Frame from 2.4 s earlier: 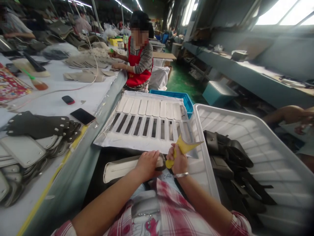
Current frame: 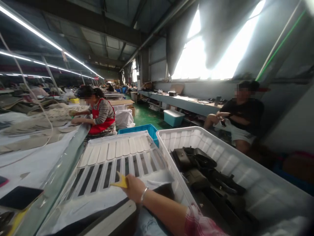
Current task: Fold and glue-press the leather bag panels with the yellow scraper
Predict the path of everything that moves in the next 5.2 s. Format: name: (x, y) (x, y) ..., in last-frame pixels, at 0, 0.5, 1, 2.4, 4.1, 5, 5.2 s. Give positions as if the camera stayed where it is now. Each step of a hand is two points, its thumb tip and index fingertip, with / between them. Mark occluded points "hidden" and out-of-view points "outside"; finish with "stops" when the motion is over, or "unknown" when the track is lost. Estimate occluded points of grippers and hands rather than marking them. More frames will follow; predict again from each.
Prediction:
yellow plastic scraper: (122, 183) outside outside outside (140, 204) (102, 214) (106, 206)
olive leather bag with white base: hidden outside outside (98, 232) outside outside (102, 225)
right hand: (120, 191)/(124, 184) outside outside outside (134, 201)/(132, 205) (95, 212)/(104, 208) (86, 209)/(100, 207)

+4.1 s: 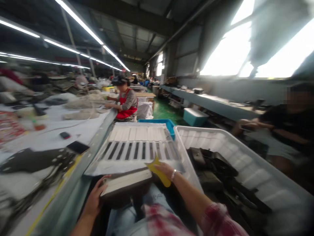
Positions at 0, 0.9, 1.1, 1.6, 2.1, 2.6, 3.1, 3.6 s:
yellow plastic scraper: (159, 170) (131, 169) (133, 166) (111, 163) (107, 169) (109, 169) (109, 169) (113, 168)
olive leather bag with white base: (128, 184) (127, 179) (132, 174) (128, 174) (126, 172) (127, 173) (130, 174) (131, 174)
left hand: (109, 183)/(110, 176) (108, 177)/(108, 173) (109, 175)/(111, 170) (107, 176)/(107, 171) (107, 177)/(109, 173) (108, 179)/(110, 176) (99, 179)/(108, 183) (103, 177)/(108, 183)
right hand: (155, 167)/(153, 170) (127, 165)/(132, 166) (121, 163)/(129, 166) (99, 167)/(108, 166) (95, 177)/(104, 173) (95, 177)/(105, 175) (96, 178)/(105, 174) (98, 175)/(108, 174)

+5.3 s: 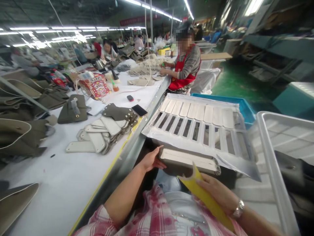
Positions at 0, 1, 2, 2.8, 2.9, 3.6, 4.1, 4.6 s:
yellow plastic scraper: (202, 190) (160, 172) (166, 166) (164, 171) (165, 172) (166, 170) (178, 176) (175, 174)
olive leather bag with white base: (189, 163) (191, 160) (194, 157) (192, 158) (194, 159) stops
left hand: (159, 147)/(164, 147) (155, 146)/(164, 145) (163, 145)/(166, 145) (172, 145)/(172, 144) (171, 143)/(173, 147) (179, 145)/(174, 148) (161, 150)/(164, 147) (165, 150)/(166, 147)
right hand: (195, 177)/(194, 179) (162, 164)/(159, 167) (168, 159)/(164, 165) (166, 163)/(163, 166) (166, 162)/(164, 167) (169, 162)/(166, 165) (179, 168)/(176, 172) (176, 165)/(174, 170)

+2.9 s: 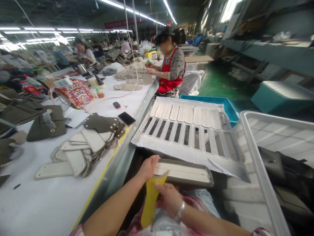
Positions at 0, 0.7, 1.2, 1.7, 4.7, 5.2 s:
yellow plastic scraper: (152, 194) (149, 191) (165, 191) (163, 192) hidden hidden
olive leather bag with white base: (183, 174) (182, 173) (181, 176) (183, 176) (160, 168) (160, 168)
olive leather base panel with studs: hidden hidden hidden hidden (72, 154) (72, 144)
left hand: (158, 158)/(160, 160) (166, 158)/(161, 161) (147, 167)/(151, 161) (151, 166)/(153, 162) (87, 161)/(83, 155) (74, 142)/(73, 148)
right hand: (153, 182)/(151, 186) (156, 180)/(153, 183) (167, 188)/(164, 192) (164, 184)/(162, 190) unknown

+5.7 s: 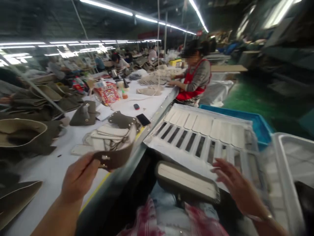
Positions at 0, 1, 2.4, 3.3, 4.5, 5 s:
olive leather base panel with studs: (116, 156) (190, 180) (189, 180) stops
left hand: (111, 162)/(116, 158) (163, 165)/(158, 170) (164, 170)/(157, 173) (216, 206)/(217, 183) (218, 214)/(216, 195) (162, 168)/(157, 170)
right hand: (216, 178)/(211, 163) (218, 190)/(223, 201) (221, 190)/(229, 204) (223, 192)/(230, 202) (220, 190)/(230, 201) (166, 181)/(167, 160)

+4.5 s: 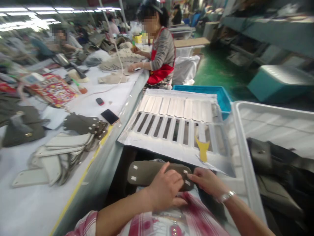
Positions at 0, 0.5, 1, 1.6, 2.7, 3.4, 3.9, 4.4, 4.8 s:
olive leather base panel with studs: (160, 176) (156, 176) (153, 175) (152, 174) (154, 174) (158, 173) (159, 175) (160, 173) (155, 171)
left hand: (186, 207)/(184, 185) (129, 173)/(124, 176) (127, 169)/(123, 176) (128, 170)/(123, 169) (140, 185)/(144, 163) (159, 185)/(162, 164) (186, 189)/(184, 167) (154, 176)/(148, 159) (130, 172)/(123, 172)
right hand: (189, 175)/(198, 183) (136, 185)/(134, 162) (135, 182)/(136, 161) (135, 183)/(135, 162) (163, 187)/(161, 165) (199, 168)/(195, 160) (189, 175)/(186, 169) (169, 182)/(171, 160) (138, 180)/(137, 162)

